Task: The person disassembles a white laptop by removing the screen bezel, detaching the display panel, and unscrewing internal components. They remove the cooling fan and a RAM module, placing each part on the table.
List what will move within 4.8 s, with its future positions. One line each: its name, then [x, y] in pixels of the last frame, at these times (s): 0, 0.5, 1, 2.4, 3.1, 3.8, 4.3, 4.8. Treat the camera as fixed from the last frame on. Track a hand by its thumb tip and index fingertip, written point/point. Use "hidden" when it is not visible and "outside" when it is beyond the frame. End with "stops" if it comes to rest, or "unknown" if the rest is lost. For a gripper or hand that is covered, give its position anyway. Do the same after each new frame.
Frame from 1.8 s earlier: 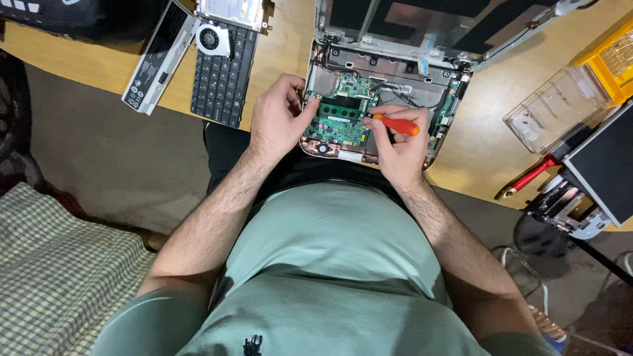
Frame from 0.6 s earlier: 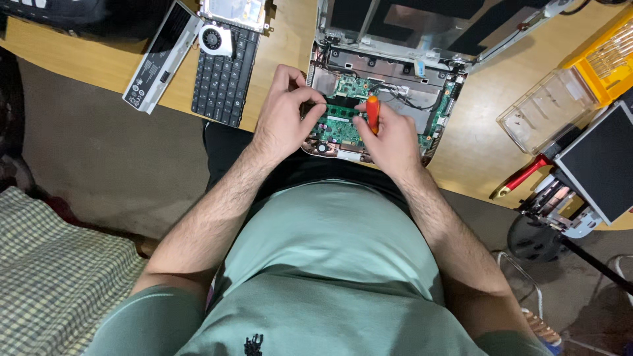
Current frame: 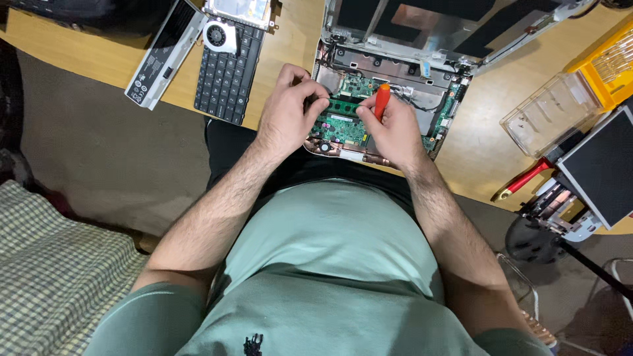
red-orange screwdriver: [380, 105] [400, 109] [405, 170] [379, 150] [366, 143] [469, 156] [459, 154] [459, 151]
green RAM module: [342, 107] [352, 116] [355, 155] [336, 140] [229, 71] [223, 67] stops
left hand: [326, 101]/[324, 100] [329, 109]/[332, 107] [332, 154]/[329, 160] [320, 149]/[322, 137] [219, 73]/[211, 63] [306, 120]/[300, 116] [300, 122]/[298, 117] [298, 108]/[294, 100]
right hand: [364, 109]/[363, 107] [372, 118]/[375, 117] [370, 165]/[372, 153] [349, 150]/[357, 151] [337, 152]/[337, 142] [447, 142]/[438, 166] [435, 149]/[437, 147] [432, 145]/[435, 147]

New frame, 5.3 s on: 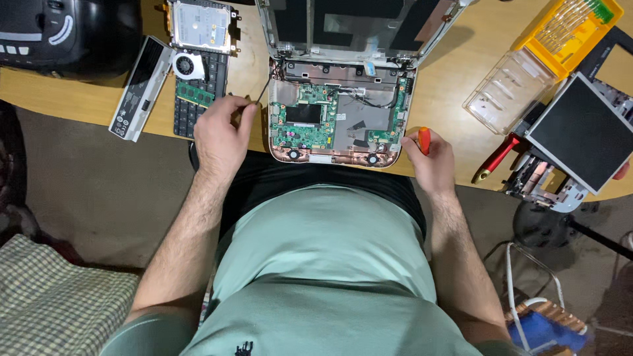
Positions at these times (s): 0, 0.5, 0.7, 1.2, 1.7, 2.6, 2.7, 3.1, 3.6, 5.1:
red-orange screwdriver: [424, 141] [422, 142] [422, 141] [421, 139] [422, 139] [422, 139] [420, 140] [419, 140] [421, 141] [347, 159]
left hand: [255, 106]/[250, 105] [246, 102]/[237, 86] [240, 100]/[238, 92] [256, 110]/[245, 93] [246, 110]/[244, 111] [319, 113]/[326, 92] [325, 114]/[328, 94] [319, 110]/[330, 100] [309, 124]/[311, 106] [313, 158]/[312, 151]
right hand: [403, 141]/[404, 143] [400, 140]/[403, 141] [401, 140]/[405, 142] [404, 139]/[406, 143] [404, 139]/[407, 142] [409, 137]/[408, 141] [408, 139]/[408, 140] [407, 138]/[408, 138] [408, 137]/[408, 141] [339, 157]/[335, 150]

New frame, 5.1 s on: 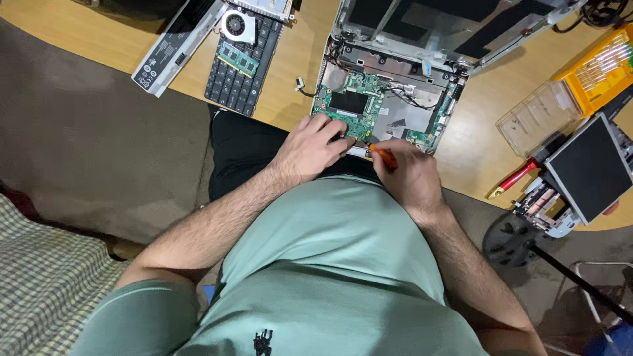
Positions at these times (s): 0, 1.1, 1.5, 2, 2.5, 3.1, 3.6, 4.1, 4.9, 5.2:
red-orange screwdriver: [383, 155] [374, 147] [369, 145] [365, 145] [368, 144] [367, 144] [370, 144] [390, 147] [396, 149] [399, 151]
left hand: [348, 149]/[349, 141] [348, 153]/[348, 143] [349, 151]/[347, 144] [348, 151]/[346, 144] [347, 151]/[346, 144] [347, 151]/[347, 143] [347, 152]/[347, 143] [353, 147]/[348, 142] [363, 137]/[360, 136] [364, 139]/[360, 139]
right hand: [375, 152]/[373, 145] [364, 143]/[372, 132] [362, 148]/[365, 129] [363, 145]/[368, 125] [369, 148]/[362, 131] [368, 145]/[370, 127] [369, 151]/[363, 132] [387, 148]/[385, 133] [389, 147]/[395, 136] [388, 145]/[393, 139]

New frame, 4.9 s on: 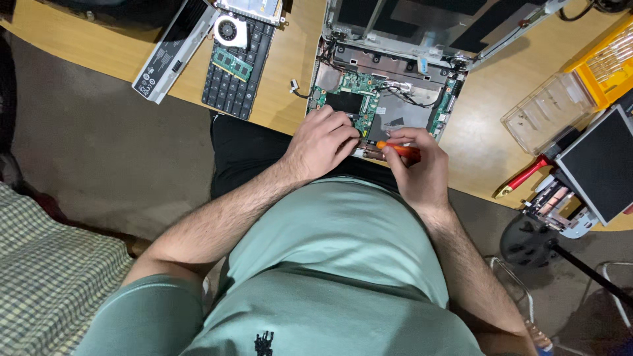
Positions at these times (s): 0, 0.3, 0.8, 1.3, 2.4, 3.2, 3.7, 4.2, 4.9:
red-orange screwdriver: [393, 148] [396, 151] [396, 153] [392, 158] [501, 51] [479, 142] [437, 184] [448, 176] [511, 160]
round metal screw tin: hidden hidden hidden hidden outside [495, 94] [491, 105] stops
left hand: [358, 137]/[356, 136] [359, 139]/[356, 139] [357, 140]/[358, 133] [358, 139]/[356, 137] [362, 141]/[362, 140] [377, 153]/[377, 152] [413, 160]/[415, 164] [409, 161]/[413, 163] [396, 167]/[398, 161]
right hand: [386, 146]/[391, 135] [385, 145]/[389, 138] [388, 150]/[389, 146] [392, 159]/[396, 151] [495, 54]/[497, 39] [476, 133]/[475, 122] [410, 169]/[416, 158] [429, 159]/[432, 154] [493, 142]/[499, 142]

